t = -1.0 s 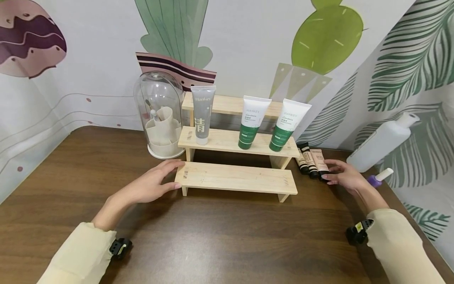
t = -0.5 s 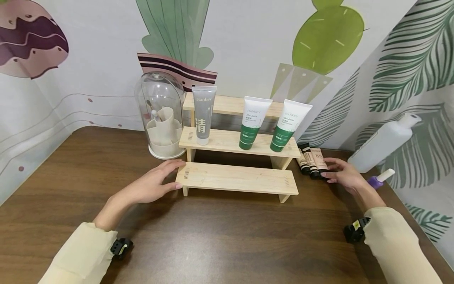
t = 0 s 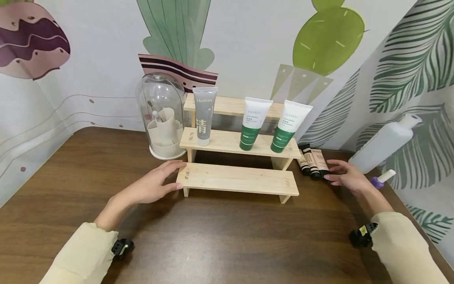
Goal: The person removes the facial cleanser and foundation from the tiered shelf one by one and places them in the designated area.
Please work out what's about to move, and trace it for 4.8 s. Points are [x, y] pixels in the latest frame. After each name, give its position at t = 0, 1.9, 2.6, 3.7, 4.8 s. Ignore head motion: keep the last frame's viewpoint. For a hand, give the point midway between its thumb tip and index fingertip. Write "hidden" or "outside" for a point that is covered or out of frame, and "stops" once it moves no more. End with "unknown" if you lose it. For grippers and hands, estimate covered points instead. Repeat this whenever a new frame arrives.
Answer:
right hand: [328, 169] [299, 171] [271, 171] [224, 149] [208, 123]

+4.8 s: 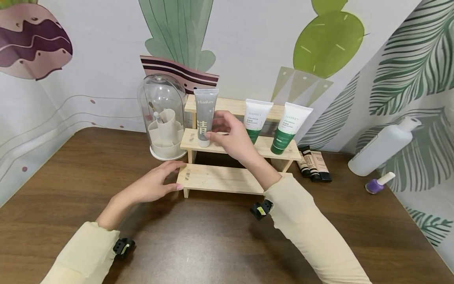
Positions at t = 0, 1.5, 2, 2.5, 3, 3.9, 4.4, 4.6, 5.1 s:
gray cleanser tube with white cap: [205, 117] [207, 120] [210, 124] [216, 137] [230, 149] [270, 159] [295, 162] [304, 166] [316, 177]
right hand: [208, 124] [208, 125] [211, 129] [219, 141] [234, 153] [274, 162] [298, 166] [306, 169] [320, 178]

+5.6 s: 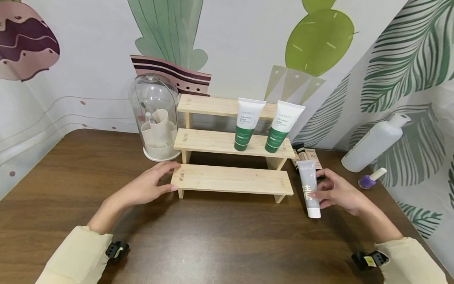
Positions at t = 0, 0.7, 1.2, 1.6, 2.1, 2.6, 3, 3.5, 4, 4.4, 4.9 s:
gray cleanser tube with white cap: [309, 188] [307, 198] [306, 199] stops
right hand: [314, 186] [310, 193] [309, 194] [310, 194] [311, 195] [313, 194] [315, 190] [311, 183] [295, 177] [283, 173] [268, 163]

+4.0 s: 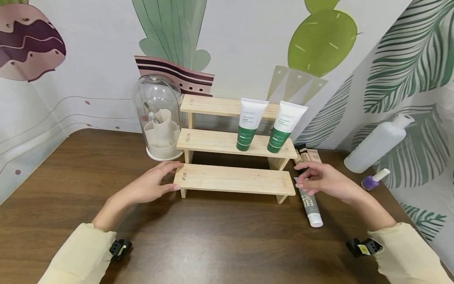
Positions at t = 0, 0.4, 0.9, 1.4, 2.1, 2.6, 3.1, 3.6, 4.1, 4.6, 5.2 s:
white and green cleanser tube: [249, 125] [249, 125] [249, 125] [249, 125] [249, 125] [249, 125] [249, 125] [249, 125] [249, 128] [252, 133] [257, 141]
right hand: [297, 177] [285, 173] [270, 163] [260, 149] [254, 137] [253, 132] [252, 129] [251, 129] [251, 132] [255, 137] [261, 146]

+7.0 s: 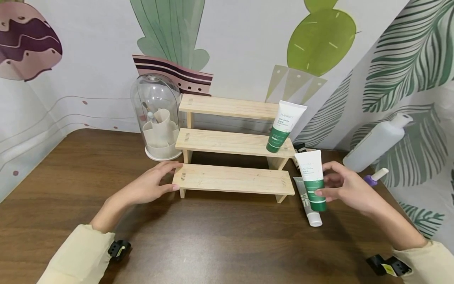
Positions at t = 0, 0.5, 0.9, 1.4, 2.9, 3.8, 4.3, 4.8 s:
white and green cleanser tube: [313, 180] [330, 192] [330, 199] [327, 201] [324, 201] stops
right hand: [318, 182] [334, 194] [335, 200] [331, 202] [330, 198] [330, 199] [331, 199] [334, 196]

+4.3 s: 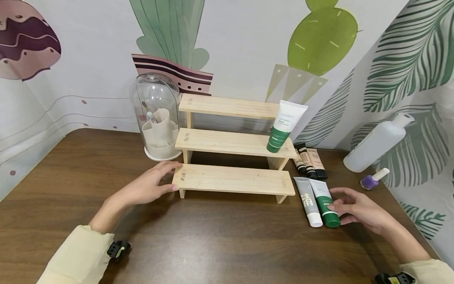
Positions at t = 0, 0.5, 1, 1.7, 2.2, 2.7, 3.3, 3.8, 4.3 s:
right hand: [332, 199] [334, 196] [328, 184] [308, 162] [294, 145] [285, 137] [284, 134] [285, 135] [286, 137]

